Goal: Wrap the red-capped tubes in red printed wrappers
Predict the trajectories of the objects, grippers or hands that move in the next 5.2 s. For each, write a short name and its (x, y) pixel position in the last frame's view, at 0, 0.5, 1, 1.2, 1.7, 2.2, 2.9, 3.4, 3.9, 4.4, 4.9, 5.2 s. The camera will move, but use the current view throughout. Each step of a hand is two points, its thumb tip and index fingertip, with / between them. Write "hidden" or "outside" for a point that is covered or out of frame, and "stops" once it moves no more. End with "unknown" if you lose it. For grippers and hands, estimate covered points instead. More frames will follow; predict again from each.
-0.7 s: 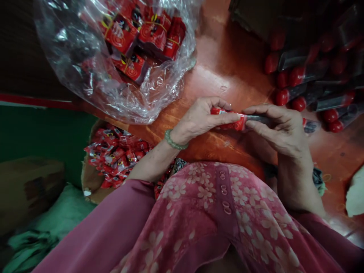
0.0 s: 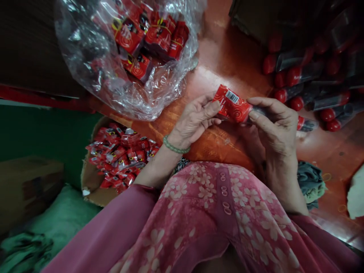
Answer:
red-capped clear tube: (253, 114) (244, 116) (246, 113) (246, 108) (242, 107) (243, 114) (240, 109) (240, 109) (241, 107) (236, 106) (232, 102) (230, 101)
red printed wrapper: (232, 105) (225, 106) (228, 93) (230, 86) (229, 80) (229, 90) (225, 87) (226, 91) (228, 93) (220, 94) (225, 96) (225, 95)
left hand: (227, 104)/(225, 102) (240, 112)/(236, 114) (244, 102)/(238, 110) (244, 96)/(236, 109) (253, 95)/(249, 104) (253, 106)/(247, 108) (245, 105)/(235, 104) (246, 101)/(236, 106) (243, 99)/(239, 106) (240, 94)/(240, 95) (249, 100)/(246, 106) (245, 98)/(248, 100)
right hand: (247, 114)/(246, 102) (241, 121)/(244, 106) (248, 119)/(247, 106) (246, 115)/(248, 104) (243, 115)/(245, 106) (241, 123)/(246, 114) (240, 121)/(245, 112) (237, 117)/(242, 107) (245, 113)/(245, 102) (241, 113)/(243, 107) stops

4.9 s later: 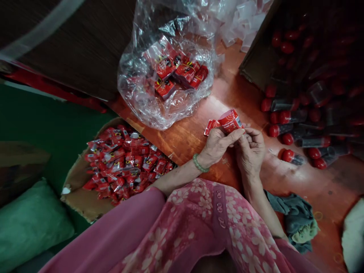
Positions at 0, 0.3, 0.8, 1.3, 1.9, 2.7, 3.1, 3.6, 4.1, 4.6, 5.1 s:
red-capped clear tube: (235, 127) (233, 127) (228, 132) (109, 158) hidden hidden hidden hidden hidden hidden hidden
red printed wrapper: (230, 122) (229, 122) (224, 129) (107, 156) hidden hidden hidden hidden hidden hidden hidden
red-capped clear tube: (292, 158) (292, 158) (292, 158) (292, 158) (292, 158) (294, 157) (261, 147) (234, 141) (254, 149) (237, 159) (233, 161)
red printed wrapper: (211, 127) (211, 127) (211, 127) (211, 127) (221, 128) (228, 134) (225, 133) (225, 134) (222, 146) (229, 159) (223, 159)
left hand: (248, 129)/(246, 133) (245, 127)/(248, 129) (240, 139)/(244, 141) (124, 161)/(121, 158) (217, 143)/(225, 132) (223, 140)/(223, 139) (223, 139)/(219, 140) (222, 139)/(217, 143) (227, 148)/(221, 145) (230, 160)/(224, 157) (228, 163)/(225, 161)
right hand: (239, 136)/(244, 132) (241, 138)/(242, 133) (232, 145)/(236, 142) (224, 146)/(227, 134) (224, 140)/(218, 137) (289, 159)/(288, 152) (257, 152)/(253, 143) (235, 146)/(231, 139) (249, 155)/(245, 145) (237, 165)/(231, 154) (232, 165)/(224, 154)

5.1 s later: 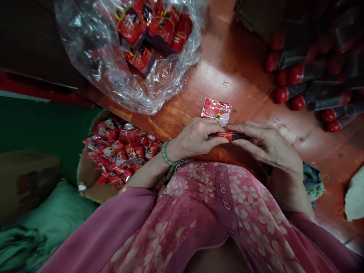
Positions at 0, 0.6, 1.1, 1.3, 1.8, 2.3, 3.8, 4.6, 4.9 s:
red-capped clear tube: (234, 137) (233, 122) (232, 107) (231, 105) (222, 108) (228, 106) (113, 160) hidden hidden
red printed wrapper: (223, 136) (217, 111) (214, 94) (212, 90) (203, 86) (213, 84) (112, 158) hidden hidden
red printed wrapper: (217, 111) (217, 111) (217, 111) (217, 111) (217, 111) (217, 111) (217, 111) (217, 99) (222, 96)
left hand: (230, 140)/(226, 139) (221, 123)/(224, 127) (226, 102)/(224, 115) (227, 99)/(224, 114) (217, 90)/(218, 102) (228, 90)/(221, 95) (125, 168)/(123, 159) (220, 118)/(227, 111) (219, 112)/(221, 113)
right hand: (234, 142)/(224, 131) (233, 124)/(229, 115) (230, 114)/(227, 100) (230, 112)/(228, 97) (223, 119)/(222, 110) (227, 115)/(227, 106) (215, 120)/(216, 109) (227, 119)/(220, 117) (261, 101)/(255, 94)

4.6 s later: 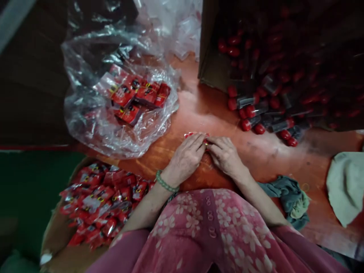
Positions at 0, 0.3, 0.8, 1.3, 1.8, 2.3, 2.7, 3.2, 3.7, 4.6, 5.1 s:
red-capped clear tube: (257, 110) (257, 110) (259, 106) (245, 127) (224, 156) (220, 159) (218, 157) (213, 153) (212, 149) (210, 143) (218, 140)
red printed wrapper: (196, 137) (199, 135) (203, 138) (207, 148) (208, 154) (208, 160) (204, 161) (199, 147) (196, 143) (192, 127) (200, 123)
left hand: (203, 150)/(208, 143) (201, 145)/(203, 145) (204, 142)/(204, 143) (206, 152)/(203, 152) (207, 157)/(204, 156) (206, 159)/(204, 160) (210, 164)/(207, 163) (207, 153)/(210, 155) (207, 148)/(207, 151) (203, 135)/(200, 136) (214, 130)/(207, 132)
right hand: (209, 149)/(204, 148) (231, 133)/(226, 128) (254, 113)/(252, 104) unknown

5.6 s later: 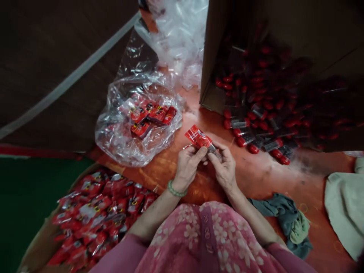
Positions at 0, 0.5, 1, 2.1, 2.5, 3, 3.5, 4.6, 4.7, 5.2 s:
red-capped clear tube: (212, 150) (202, 151) (206, 152) (209, 149) (208, 152) (201, 158) (95, 216) hidden hidden hidden
red printed wrapper: (199, 139) (186, 139) (193, 138) (199, 142) (201, 148) (197, 155) (96, 213) hidden hidden hidden
left hand: (207, 146)/(205, 156) (198, 144)/(200, 143) (207, 144)/(210, 146) (210, 147)/(209, 153) (208, 152)/(207, 158) (201, 161)/(204, 159) (105, 219)/(100, 213) (196, 161)/(202, 158) (197, 160)/(201, 159) (203, 159)/(201, 162)
right hand: (208, 155)/(210, 145) (204, 158)/(205, 150) (206, 157)/(206, 150) (208, 155)/(210, 147) (205, 161)/(207, 150) (200, 171)/(206, 157) (202, 163)/(201, 155) (204, 163)/(200, 162) (207, 162)/(204, 161) (240, 126)/(232, 122)

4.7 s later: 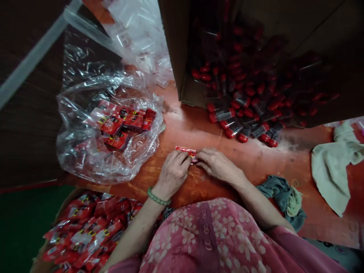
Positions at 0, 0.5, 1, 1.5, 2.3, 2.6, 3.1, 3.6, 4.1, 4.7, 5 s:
red-capped clear tube: hidden hidden hidden (213, 162) (204, 163) (202, 163) (201, 157) (197, 156) (194, 159) (196, 176) (200, 185)
red printed wrapper: (186, 153) (192, 155) (189, 155) (190, 170) (194, 167) (193, 169) (187, 157) (177, 151) (176, 151) (173, 170) (181, 175)
left hand: (187, 161)/(193, 158) (193, 159)/(192, 161) (191, 157)/(189, 159) (199, 170)/(194, 170) (197, 169)/(195, 166) (199, 172)/(200, 169) (192, 167)/(193, 156) (188, 154)/(192, 160) (191, 157)/(197, 162) (192, 176)/(197, 167) (196, 194)/(204, 176)
right hand: (199, 160)/(196, 159) (226, 117)/(218, 114) unknown

